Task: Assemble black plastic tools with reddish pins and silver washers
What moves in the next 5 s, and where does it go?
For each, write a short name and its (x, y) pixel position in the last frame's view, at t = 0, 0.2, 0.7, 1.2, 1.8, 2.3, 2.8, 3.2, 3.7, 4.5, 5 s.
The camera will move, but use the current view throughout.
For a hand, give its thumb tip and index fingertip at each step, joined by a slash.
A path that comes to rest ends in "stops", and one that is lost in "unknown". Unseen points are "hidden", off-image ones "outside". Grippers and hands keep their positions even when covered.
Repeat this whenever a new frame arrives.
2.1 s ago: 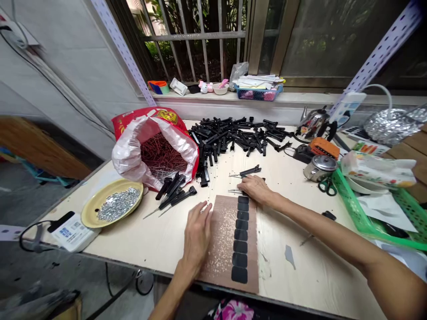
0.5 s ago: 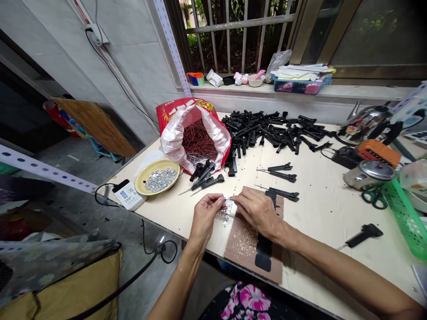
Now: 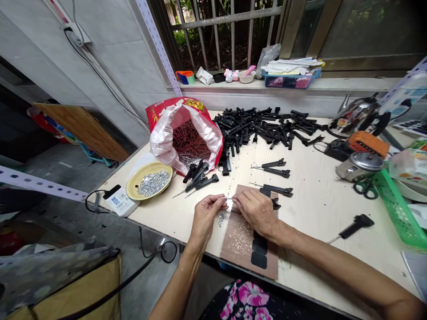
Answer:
black plastic tool with pin: (274, 204) (274, 205) (276, 207) (277, 203) (281, 203) (285, 215) (312, 206) (309, 230) (341, 228) (333, 201) (333, 201)
black plastic tool with pin: (278, 189) (278, 189) (278, 189) (278, 189) (278, 189) (278, 189) (278, 189) (278, 189) (278, 189) (293, 184) (287, 187)
left hand: (225, 199)/(224, 197) (226, 199)/(224, 197) (228, 200)/(225, 199) (229, 202)/(228, 201) (235, 204)/(232, 205) (240, 205)/(237, 207) (247, 219)/(249, 203) (247, 219)/(249, 202) (246, 219)/(249, 203) (210, 206)/(213, 203) (211, 206)/(211, 207)
right hand: (236, 200)/(237, 201) (237, 201)/(235, 201) (238, 203)/(235, 201) (241, 202)/(239, 204) (243, 204)/(244, 207) (249, 207)/(247, 209) (274, 207)/(270, 208) (276, 218)/(272, 221) (294, 223)/(290, 226) (266, 178)/(268, 180) (255, 183)/(249, 180)

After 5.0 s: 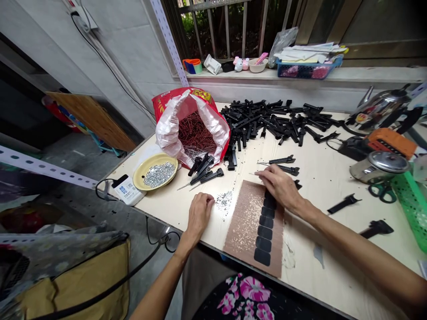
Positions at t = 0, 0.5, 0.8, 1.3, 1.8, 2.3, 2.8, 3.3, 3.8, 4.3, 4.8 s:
black plastic tool with pin: (296, 185) (282, 202) (287, 201) (292, 204) (292, 210) (306, 214) (313, 221) (320, 229) (351, 224) stops
black plastic tool with pin: (282, 160) (282, 160) (282, 160) (282, 160) (282, 160) (282, 160) (282, 160) (282, 160) (282, 160) (274, 156) (275, 155)
left hand: (215, 200)/(215, 201) (231, 195)/(228, 194) (234, 195)/(231, 194) (240, 195)/(238, 196) (243, 196)/(241, 196) (253, 198)/(250, 194) (251, 209)/(255, 194) unknown
right hand: (261, 179)/(255, 175) (245, 198)/(236, 195) (247, 198)/(240, 196) (250, 199)/(251, 200) (252, 200)/(251, 201) (265, 199)/(262, 199) unknown

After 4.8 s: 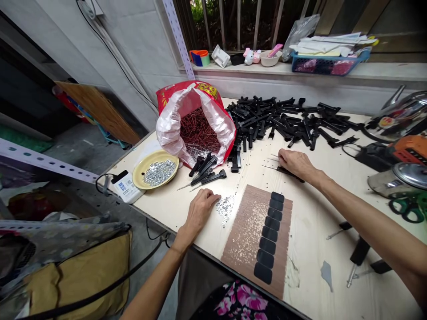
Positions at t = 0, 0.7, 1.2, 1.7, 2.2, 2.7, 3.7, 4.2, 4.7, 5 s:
black plastic tool with pin: (284, 158) (298, 214) (311, 216) (309, 220) (346, 228) (339, 213) (377, 234) (326, 199) stops
black plastic tool with pin: (290, 174) (290, 174) (290, 174) (290, 174) (290, 174) (290, 174) (290, 174) (300, 174) (309, 185) (289, 220)
left hand: (218, 199)/(222, 197) (240, 198)/(238, 196) (245, 199)/(244, 196) (250, 202)/(250, 200) (265, 207)/(265, 203) (259, 207)/(261, 194) (256, 209)/(257, 193) (213, 201)/(214, 196) (218, 207)/(219, 206) (220, 206)/(221, 205)
right hand: (283, 158)/(281, 158) (252, 202)/(245, 197) (260, 204)/(257, 202) (262, 207)/(260, 207) (294, 210)/(289, 210) (289, 209)/(286, 212) (304, 229)/(304, 233) (274, 166)/(274, 167) (284, 175)/(278, 168) (248, 210)/(241, 205)

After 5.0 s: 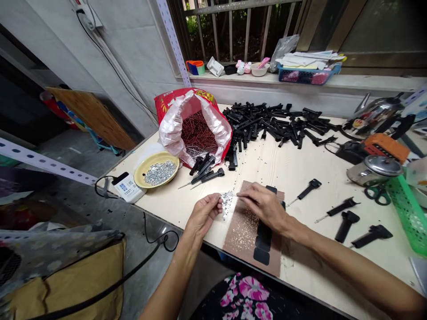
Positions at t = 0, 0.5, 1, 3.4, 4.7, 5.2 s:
black plastic tool with pin: (282, 205) (285, 205) (292, 207) (316, 223) hidden hidden
left hand: (221, 197)/(221, 197) (232, 197)/(230, 197) (237, 196)/(239, 195) (250, 198)/(251, 191) (188, 184)/(182, 177) (187, 184)/(183, 179)
right hand: (246, 198)/(240, 195) (245, 200)/(239, 197) (251, 199)/(247, 199) (282, 215)/(276, 219) (212, 171)/(203, 170) (202, 158)/(197, 159)

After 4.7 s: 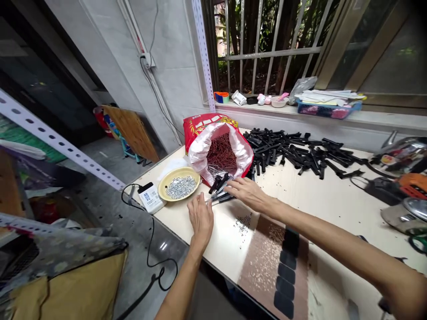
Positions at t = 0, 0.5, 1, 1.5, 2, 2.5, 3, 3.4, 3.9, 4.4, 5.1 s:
black plastic tool with pin: (222, 182) (222, 182) (218, 185) (210, 192) (196, 198) (213, 188) (221, 184) (219, 197) (222, 194) (226, 191) (238, 182)
bunch of black plastic tools with pins: (225, 194) (225, 194) (225, 194) (225, 194) (225, 194) (225, 194) (230, 190) (236, 183) (259, 173) (311, 180) (304, 190)
left hand: (209, 201)/(204, 193) (207, 201)/(204, 195) (210, 189)/(212, 189) (212, 192)/(211, 185) (200, 188)/(203, 200) (217, 185)/(217, 185) (223, 186)/(223, 184) (227, 191)/(228, 189) unknown
right hand: (235, 192)/(226, 189) (223, 176)/(218, 176) (224, 160)/(222, 159) (207, 176)/(201, 166) (232, 180)/(230, 173) (240, 197)/(244, 194) (228, 189)/(232, 186) (224, 188)/(227, 185) (249, 177)/(252, 173) (302, 176)/(302, 180) (311, 181)/(301, 183)

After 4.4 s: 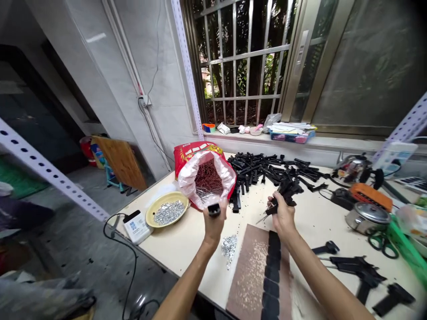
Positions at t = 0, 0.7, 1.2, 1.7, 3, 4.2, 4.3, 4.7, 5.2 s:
black plastic tool with pin: (213, 210) (224, 202) (225, 204) (280, 233) (286, 257) (293, 273) (293, 273) (316, 281) (329, 283)
bunch of black plastic tools with pins: (284, 194) (284, 205) stops
left hand: (225, 197)/(223, 214) (235, 196)/(238, 199) (238, 199)/(244, 199) (242, 242)/(240, 222) (236, 239)/(234, 239) (246, 241)/(244, 241) (245, 241)/(244, 242) (260, 247)/(260, 250) (268, 247)/(269, 251)
right hand: (275, 191)/(276, 194) (286, 195)/(280, 198) (255, 218)/(255, 218) (280, 212)/(279, 216) (248, 247)/(240, 239) (254, 250)/(252, 250) (254, 251)/(251, 247) (272, 256)/(267, 253) (282, 259)/(277, 255)

